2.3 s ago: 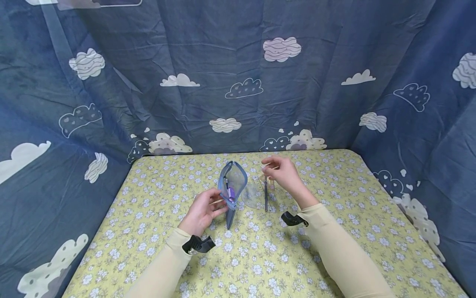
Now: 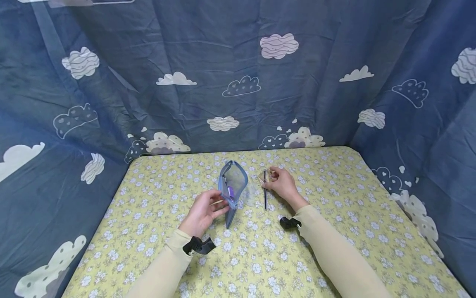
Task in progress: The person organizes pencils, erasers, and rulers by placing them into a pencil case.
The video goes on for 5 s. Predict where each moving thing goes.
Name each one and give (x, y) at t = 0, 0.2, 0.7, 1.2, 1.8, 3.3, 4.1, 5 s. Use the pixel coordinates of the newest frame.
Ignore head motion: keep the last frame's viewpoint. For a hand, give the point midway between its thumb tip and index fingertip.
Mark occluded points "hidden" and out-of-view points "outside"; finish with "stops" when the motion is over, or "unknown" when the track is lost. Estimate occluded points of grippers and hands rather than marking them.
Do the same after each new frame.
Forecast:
right hand: (273, 175) (273, 175) (274, 175) (274, 177) (275, 177) (287, 165) (284, 165) (275, 169)

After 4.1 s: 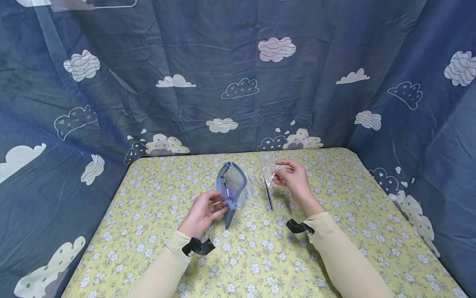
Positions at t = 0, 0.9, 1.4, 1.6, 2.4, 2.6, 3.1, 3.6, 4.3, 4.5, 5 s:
clear triangle ruler: (269, 175) (259, 177) (252, 179) (247, 178) (239, 180) (237, 179) (233, 181) (231, 181) (229, 182) (229, 184) hidden
right hand: (282, 166) (274, 170) (267, 172) (264, 173) (256, 173) (255, 172) (248, 173) (245, 172) (241, 177) (242, 178) (255, 168)

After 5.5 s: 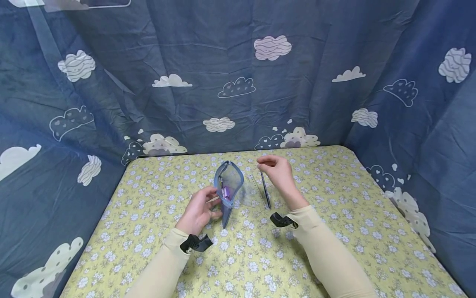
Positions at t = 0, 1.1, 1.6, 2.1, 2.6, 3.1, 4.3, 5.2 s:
right hand: (264, 162) (271, 172) (270, 178) (270, 180) (272, 180) (274, 181) (275, 175) (273, 173)

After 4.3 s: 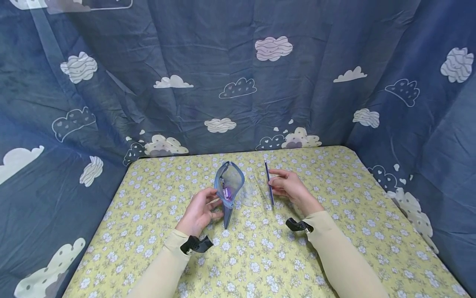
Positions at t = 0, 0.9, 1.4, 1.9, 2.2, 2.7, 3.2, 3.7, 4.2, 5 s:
dark blue pencil: (269, 184) (266, 182) (263, 182) (259, 182) (255, 183) (249, 185) (244, 186) (238, 184) (235, 185) (230, 183)
right hand: (276, 176) (274, 174) (271, 172) (265, 172) (261, 172) (255, 175) (248, 176) (244, 176) (240, 176) (236, 177)

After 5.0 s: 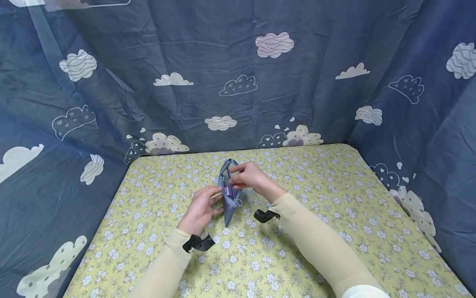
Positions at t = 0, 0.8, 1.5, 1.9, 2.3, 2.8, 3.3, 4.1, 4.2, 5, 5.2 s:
right hand: (237, 175) (235, 177) (238, 171) (243, 165) (253, 162) (261, 165) (264, 177) (266, 183) stops

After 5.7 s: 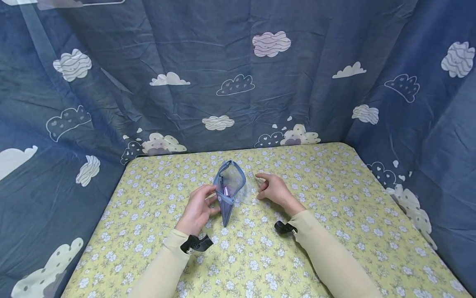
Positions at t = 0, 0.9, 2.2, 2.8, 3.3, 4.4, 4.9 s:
clear straight ruler: (258, 185) (260, 184) (261, 184) (256, 183) (248, 183) (234, 181) (230, 180)
right hand: (263, 185) (268, 180) (269, 174) (266, 172) (257, 171) (242, 172) (240, 171)

